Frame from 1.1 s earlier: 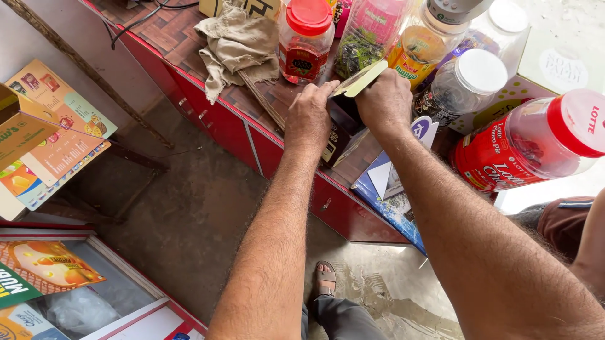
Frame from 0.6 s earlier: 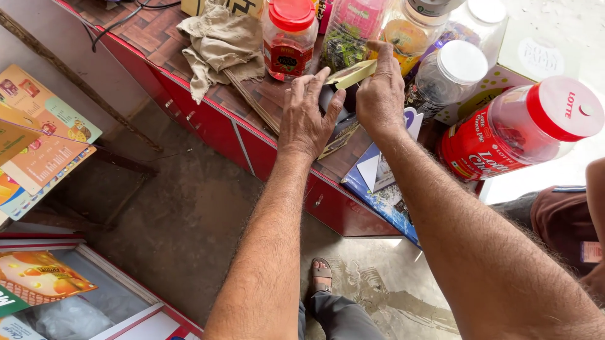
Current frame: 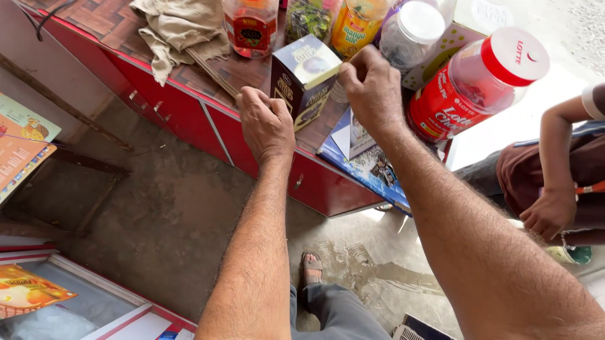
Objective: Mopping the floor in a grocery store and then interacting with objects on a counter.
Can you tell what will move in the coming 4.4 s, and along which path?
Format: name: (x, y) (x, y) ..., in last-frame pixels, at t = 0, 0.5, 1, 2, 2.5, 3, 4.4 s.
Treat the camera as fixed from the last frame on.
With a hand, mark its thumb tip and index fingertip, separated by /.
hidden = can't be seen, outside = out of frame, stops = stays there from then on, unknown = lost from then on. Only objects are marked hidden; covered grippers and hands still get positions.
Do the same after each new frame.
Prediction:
small dark wrapped packet: hidden hidden hidden (348, 163) (350, 158) (338, 145) (311, 116)
left hand: (268, 102)/(261, 101) (335, 173)/(332, 170) (346, 164)/(349, 159) (343, 161)/(347, 158) (345, 158)/(350, 155) (334, 147)/(337, 145) (310, 120)/(307, 122)
right hand: (347, 65)/(353, 68) (352, 178)/(357, 168) (357, 185)/(368, 167) (356, 180)/(353, 167) (371, 160)/(371, 157) (341, 150)/(347, 150) (315, 122)/(316, 114)

